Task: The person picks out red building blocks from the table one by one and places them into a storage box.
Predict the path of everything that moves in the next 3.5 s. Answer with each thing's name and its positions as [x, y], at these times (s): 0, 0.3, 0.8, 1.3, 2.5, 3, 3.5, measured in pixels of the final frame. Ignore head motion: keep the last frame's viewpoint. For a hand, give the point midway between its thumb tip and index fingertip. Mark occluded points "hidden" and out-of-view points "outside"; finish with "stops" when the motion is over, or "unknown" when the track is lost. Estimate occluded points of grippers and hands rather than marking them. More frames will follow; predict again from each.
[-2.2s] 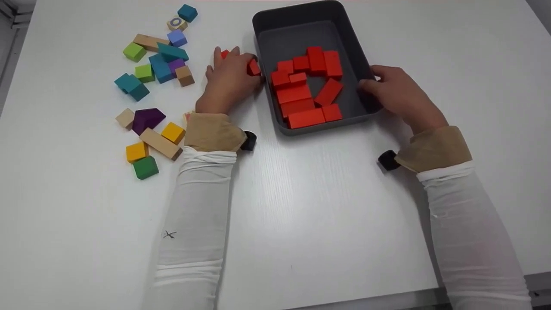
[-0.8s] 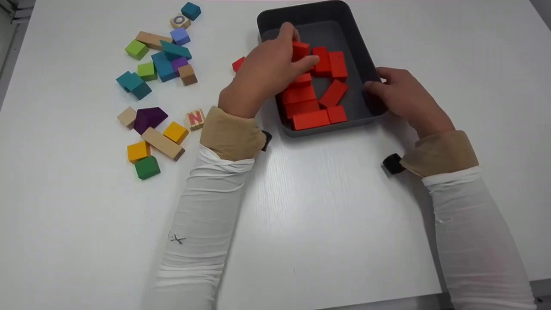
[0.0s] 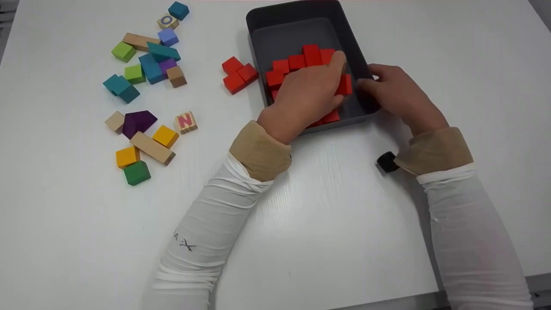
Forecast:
red cube: [343, 84] [343, 85] [346, 96] [352, 104] [349, 109] [346, 112] [344, 113]
left hand: [344, 86] [346, 90] [349, 99] [352, 106] [349, 110] [349, 113] [333, 98]

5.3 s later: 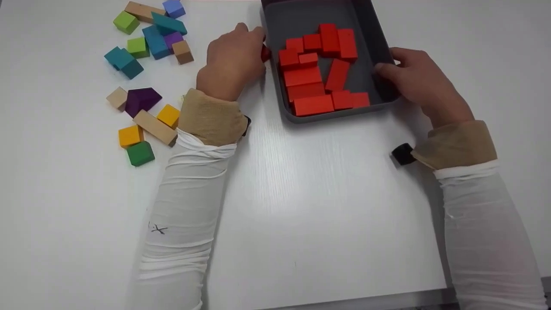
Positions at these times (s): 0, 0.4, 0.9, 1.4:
red cube: [264, 53] [265, 56] [264, 47] [265, 20]
left hand: [268, 54] [267, 52] [268, 48] [268, 20]

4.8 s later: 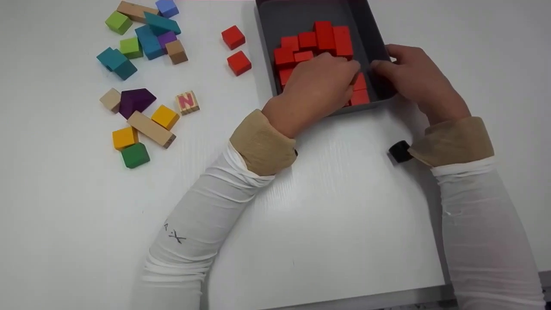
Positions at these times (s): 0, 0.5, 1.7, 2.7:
left hand: [354, 87] [353, 89] [350, 91] [290, 30]

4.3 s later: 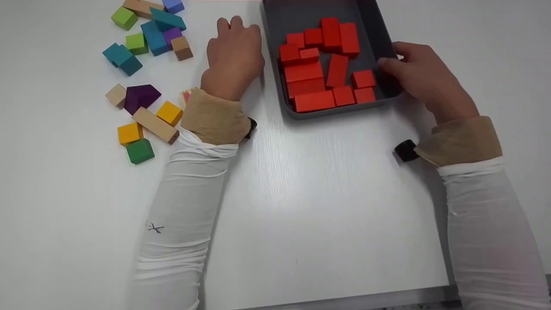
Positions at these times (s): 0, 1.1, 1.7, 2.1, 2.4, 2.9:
left hand: [261, 46] [267, 44] [269, 40] [269, 37] [269, 34] [269, 9]

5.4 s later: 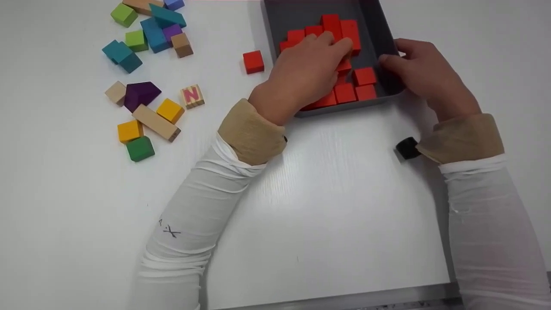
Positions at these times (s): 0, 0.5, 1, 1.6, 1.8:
left hand: [346, 67] [347, 69] [353, 73] [352, 79] [347, 74]

